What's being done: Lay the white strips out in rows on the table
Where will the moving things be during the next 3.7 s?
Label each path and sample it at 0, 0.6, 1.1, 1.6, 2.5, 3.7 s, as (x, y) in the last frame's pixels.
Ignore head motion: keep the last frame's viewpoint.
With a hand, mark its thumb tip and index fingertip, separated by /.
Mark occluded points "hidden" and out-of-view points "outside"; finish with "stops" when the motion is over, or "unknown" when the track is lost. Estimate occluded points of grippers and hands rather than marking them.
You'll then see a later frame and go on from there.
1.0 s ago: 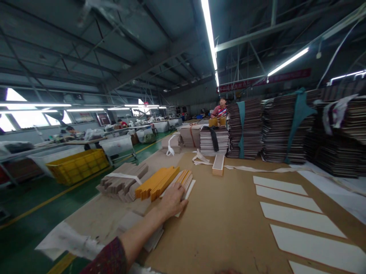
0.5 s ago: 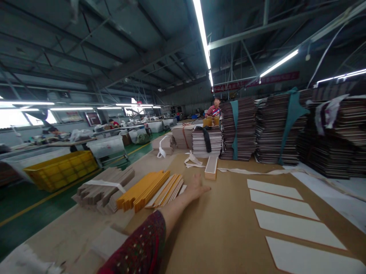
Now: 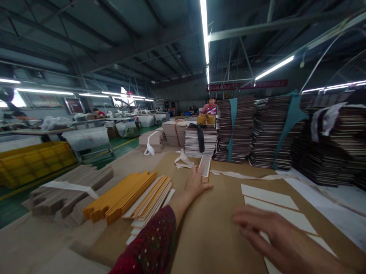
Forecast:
black cloth strip: (201, 139) (201, 139) (201, 139) (201, 139) (201, 139) (208, 127)
left hand: (212, 187)/(204, 165) (210, 185)/(208, 169) (210, 184)/(208, 171) (211, 183)/(209, 170) (214, 188)/(207, 167) (211, 181)/(205, 169)
right hand: (237, 211)/(227, 211) (214, 174)/(215, 173) (215, 174)/(217, 172) unknown

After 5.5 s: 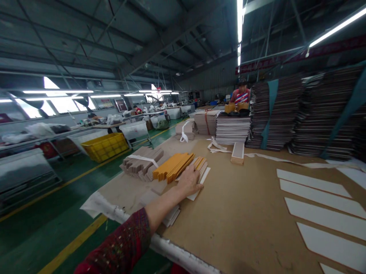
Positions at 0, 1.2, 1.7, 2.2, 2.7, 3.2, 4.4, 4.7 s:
white strip with yellow back: hidden hidden hidden hidden hidden (228, 235) (238, 260) (238, 271)
bunch of white and yellow strips: (197, 169) (198, 168) (195, 166) (220, 218) (215, 223) (206, 235) (200, 244) (191, 255)
left hand: (202, 186)/(199, 179) (194, 179)/(198, 178) (190, 174)/(192, 173) (219, 221)/(218, 202) (224, 227)/(213, 208) (226, 237)/(218, 215) (213, 233)/(202, 209) (205, 237)/(200, 214)

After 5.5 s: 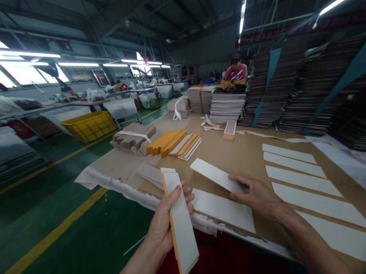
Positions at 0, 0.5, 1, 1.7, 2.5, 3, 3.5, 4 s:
white strip with yellow back: (217, 176) (215, 183) stops
white strip with yellow back: (181, 219) (186, 212) (195, 198) (213, 166) stops
white strip with yellow back: hidden hidden hidden (186, 205) (188, 192) (195, 195) (217, 156) (215, 155)
bunch of white and yellow strips: (178, 219) (184, 214) (192, 200) (183, 203) (189, 195) (189, 193) (179, 192) (178, 190)
left hand: (181, 189)/(182, 184) (174, 178)/(187, 178) (187, 177)/(192, 173) (180, 173)/(183, 172) (183, 168)/(185, 169) (181, 171)/(187, 169) (174, 172)/(178, 170) (174, 170)/(178, 169)
right hand: (232, 194)/(228, 179) (223, 195)/(220, 184) (205, 227)/(197, 210) (225, 174)/(224, 164) (202, 211)/(196, 195) (206, 216)/(199, 201) (231, 164)/(226, 157) (224, 163)/(221, 158)

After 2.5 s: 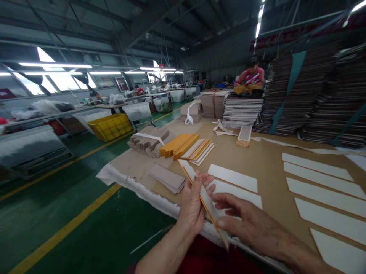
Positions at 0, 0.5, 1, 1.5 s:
white strip with yellow back: (205, 199) (212, 202) (232, 162) (229, 162)
bunch of white and yellow strips: (203, 202) (203, 199) (192, 197) (191, 195)
left hand: (197, 173)/(198, 174) (196, 176)/(201, 175) (187, 176)/(191, 175) (188, 174)/(191, 174)
right hand: (217, 220)/(209, 202) (222, 227)/(213, 209) (246, 172)/(240, 165) (238, 171)/(235, 165)

